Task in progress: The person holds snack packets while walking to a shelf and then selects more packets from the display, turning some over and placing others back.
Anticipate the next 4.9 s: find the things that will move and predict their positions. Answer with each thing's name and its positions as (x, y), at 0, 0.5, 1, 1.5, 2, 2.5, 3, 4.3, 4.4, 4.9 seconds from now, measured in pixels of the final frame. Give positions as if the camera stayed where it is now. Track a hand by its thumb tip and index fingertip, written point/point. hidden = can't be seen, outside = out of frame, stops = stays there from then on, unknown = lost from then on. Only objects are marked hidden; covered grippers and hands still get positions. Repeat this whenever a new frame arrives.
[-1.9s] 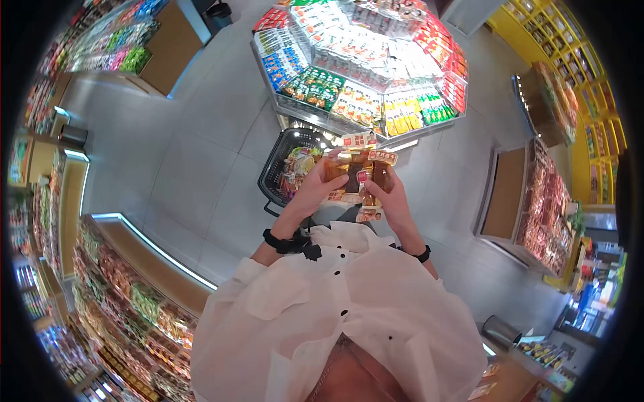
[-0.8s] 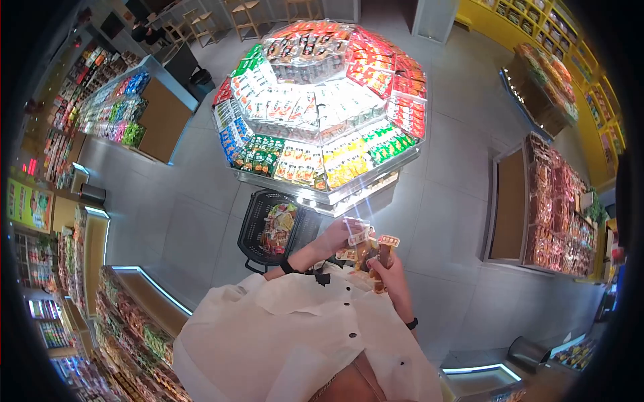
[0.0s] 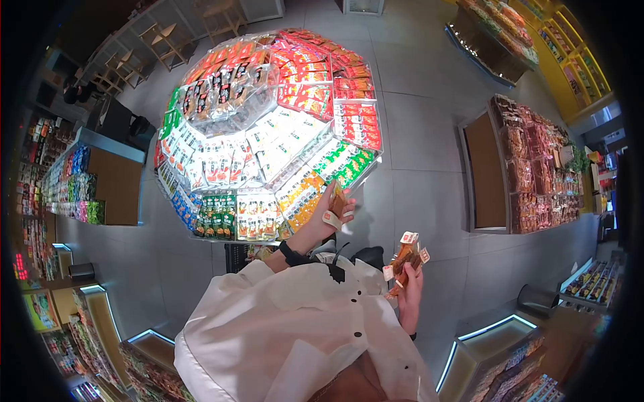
bunch of snack packets: (404, 261) (441, 218) (486, 173) (496, 136) (507, 133) (518, 123) (544, 167) (565, 249) (564, 254) (571, 243)
square orange tofu packet: (337, 206) (383, 162) (448, 127) (462, 107) (497, 94) (506, 97) (529, 134) (554, 203) (552, 208) (556, 209)
left hand: (332, 183)/(348, 191) (375, 142)/(394, 145) (445, 115)/(448, 116) (466, 104)/(460, 97) (500, 88)/(500, 95) (508, 90)/(508, 100) (531, 132)/(531, 134) (554, 198)/(552, 197) (553, 203)/(551, 202) (556, 207)/(553, 202)
right hand: (407, 264)/(408, 256) (446, 218)/(444, 213) (491, 175)/(486, 171) (498, 139)/(494, 136) (508, 133)/(507, 137) (519, 123)/(518, 124) (544, 165)/(543, 170) (566, 250)/(564, 251) (566, 254)/(563, 255) (572, 244)/(570, 244)

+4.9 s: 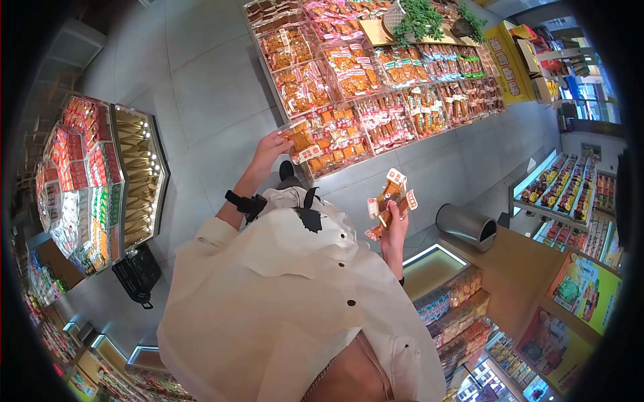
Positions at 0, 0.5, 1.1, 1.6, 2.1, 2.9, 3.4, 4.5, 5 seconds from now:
bunch of snack packets: (390, 199) (388, 192) (406, 154) (422, 148) (428, 154) (429, 183) stops
square orange tofu packet: (302, 142) (301, 130) (310, 157) (336, 143) (323, 155) (336, 133) (341, 135) (342, 134) (329, 139)
left hand: (291, 142)/(291, 131) (297, 134)/(292, 124) (313, 160)/(306, 157) (338, 151)/(330, 145) (322, 155)/(323, 155) (337, 136)/(331, 138) (341, 136)/(337, 137) (341, 134)/(336, 133) (328, 140)/(324, 144)
right hand: (392, 202)/(393, 198) (390, 195)/(389, 192) (408, 156)/(407, 152) (424, 149)/(422, 145) (431, 156)/(429, 154) (431, 186)/(432, 185) (431, 186)/(431, 184) (430, 188)/(431, 188) (429, 183)/(430, 184)

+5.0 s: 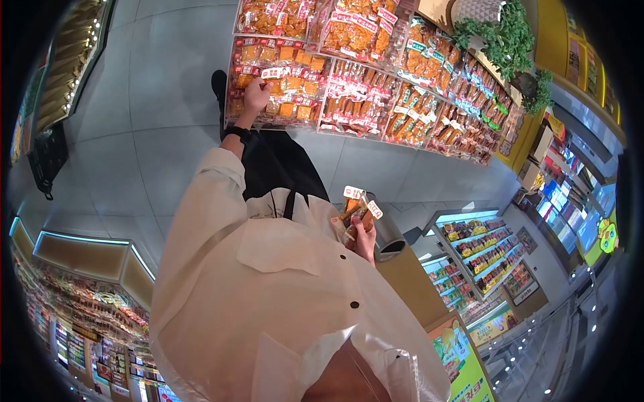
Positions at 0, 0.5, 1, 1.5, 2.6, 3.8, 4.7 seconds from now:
bunch of snack packets: (355, 211) (354, 211) (353, 210) (353, 207) (388, 187) (367, 203) (397, 220)
square orange tofu packet: (274, 83) (276, 80) (278, 80) (277, 80) (303, 155) (335, 186) (353, 203)
long brown snack packet: hidden hidden hidden hidden (397, 191) (383, 200) (410, 221)
left hand: (272, 83)/(265, 85) (272, 81)/(263, 69) (271, 81)/(262, 75) (272, 84)/(265, 83) (298, 156)/(303, 127) (348, 188)/(343, 181) (360, 201)/(357, 183)
right hand: (357, 216)/(359, 214) (356, 216)/(357, 216) (352, 217)/(355, 214) (355, 213)/(356, 209) (387, 191)/(391, 180) (367, 209)/(368, 198) (391, 229)/(394, 219)

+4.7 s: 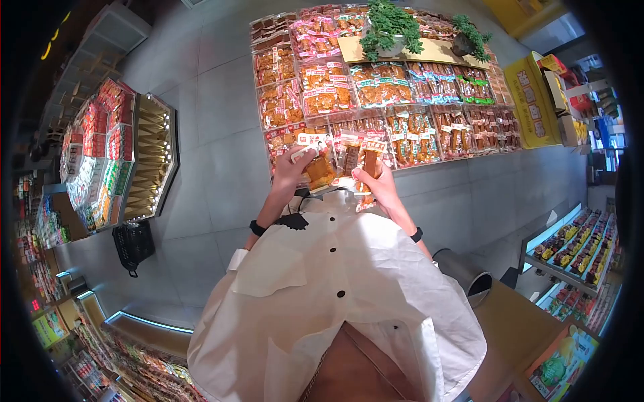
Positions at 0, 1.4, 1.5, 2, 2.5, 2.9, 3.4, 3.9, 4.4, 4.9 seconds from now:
bunch of snack packets: (357, 164) (340, 191) (342, 192) (346, 176) (264, 174) (271, 189) (337, 216) (426, 268) (455, 267) (476, 195)
square orange tofu packet: (316, 161) (315, 190) (317, 189) (304, 176) (305, 179) (305, 181) (305, 185) (408, 222) (455, 242) hidden
long brown snack packet: (370, 162) (352, 190) (353, 191) (356, 177) (267, 177) (270, 194) (350, 220) (433, 273) (458, 277) (489, 226)
left hand: (312, 152)/(314, 150) (325, 197)/(328, 190) (328, 196)/(330, 189) (310, 181)/(313, 177) (247, 154)/(266, 160) (261, 174)/(271, 171) (318, 198)/(324, 190) (417, 223)/(419, 224) (463, 246)/(460, 247) (482, 194)/(482, 191)
right hand: (355, 171)/(359, 167) (345, 202)/(341, 189) (345, 204)/(341, 192) (341, 180)/(350, 174) (260, 185)/(266, 171) (261, 206)/(269, 191) (334, 223)/(337, 216) (427, 265)/(425, 263) (455, 271)/(452, 266) (488, 221)/(482, 220)

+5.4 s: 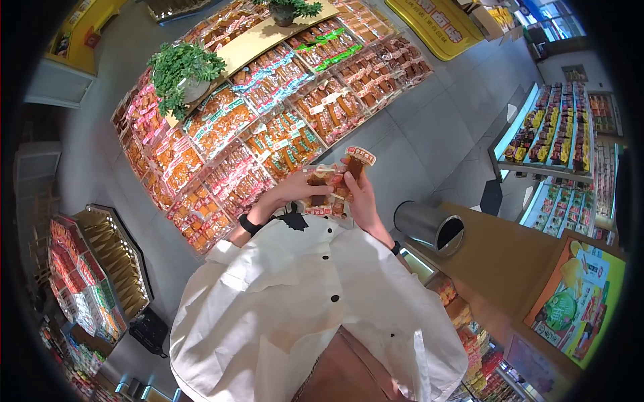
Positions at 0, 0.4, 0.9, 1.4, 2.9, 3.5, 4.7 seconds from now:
bunch of snack packets: (321, 190) (357, 155) (376, 133) (358, 138) (288, 201) (315, 175) (470, 120)
long brown snack packet: (353, 170) (368, 121) (386, 92) (385, 97) hidden hidden hidden
left hand: (333, 192)/(336, 178) (369, 156)/(362, 134) (380, 128)/(370, 122) (362, 131)/(351, 125) (288, 192)/(294, 195) (310, 168)/(313, 162) (469, 121)/(465, 118)
right hand: (349, 173)/(343, 161) (366, 125)/(357, 118) (388, 83)/(372, 86) (387, 88)/(380, 87) (317, 202)/(292, 197) (337, 190)/(324, 168) (479, 120)/(472, 114)

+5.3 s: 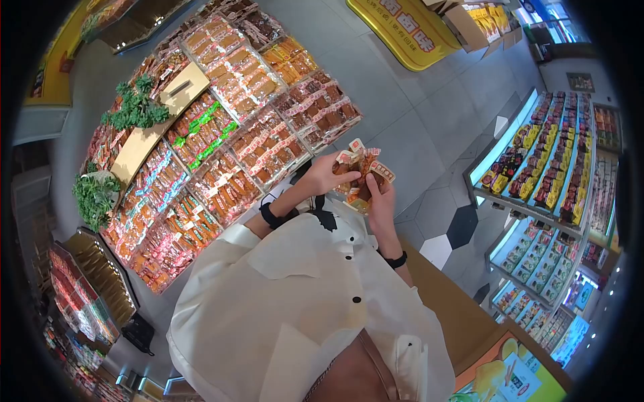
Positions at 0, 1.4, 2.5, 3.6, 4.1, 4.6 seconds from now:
bunch of snack packets: (362, 176) (459, 76) outside outside outside outside
left hand: (356, 175)/(353, 158) (461, 75)/(455, 68) outside outside outside outside
right hand: (370, 175)/(367, 170) (460, 77)/(450, 75) outside outside outside outside

